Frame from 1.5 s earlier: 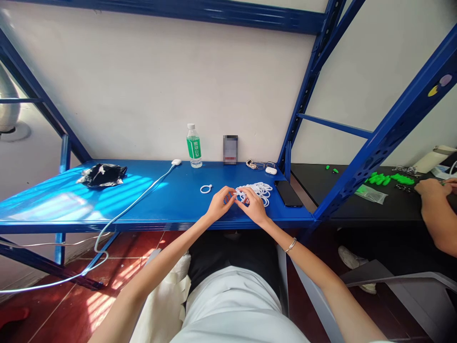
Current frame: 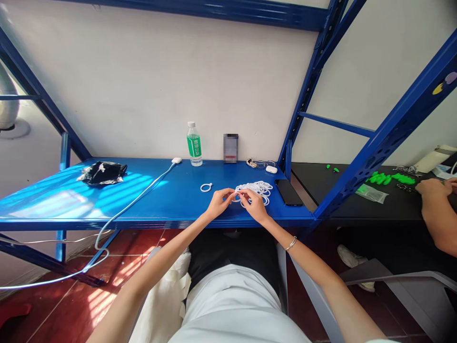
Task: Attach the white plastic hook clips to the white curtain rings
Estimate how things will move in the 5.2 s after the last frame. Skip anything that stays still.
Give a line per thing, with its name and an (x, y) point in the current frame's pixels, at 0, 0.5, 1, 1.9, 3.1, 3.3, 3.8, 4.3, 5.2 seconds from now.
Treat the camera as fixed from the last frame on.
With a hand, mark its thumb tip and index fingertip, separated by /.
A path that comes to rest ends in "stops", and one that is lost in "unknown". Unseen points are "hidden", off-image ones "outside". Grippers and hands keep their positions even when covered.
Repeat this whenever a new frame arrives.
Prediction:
white curtain ring: (236, 196) (237, 197) (236, 198) (206, 188) (207, 188) (208, 188) hidden hidden (205, 188)
small white plastic hook clip: (238, 191) (238, 192) (238, 192) (210, 185) (210, 185) (211, 186) hidden hidden (211, 186)
white curtain ring: hidden hidden hidden hidden (258, 191) (256, 192) (258, 189) (253, 183) hidden
left hand: (237, 193)/(238, 196) (238, 194)/(238, 197) (237, 193)/(237, 197) (207, 187)/(205, 188) (210, 189)/(206, 191) (212, 189)/(207, 191) (212, 185)/(208, 187) (224, 188)/(221, 184) (238, 198)/(233, 201)
right hand: (241, 195)/(237, 193) (240, 195)/(238, 195) (240, 195)/(238, 194) (242, 195)/(237, 194) (254, 189)/(252, 185) (251, 190)/(252, 188) (254, 189)/(254, 190) (251, 188)/(249, 191) (240, 201)/(236, 200)

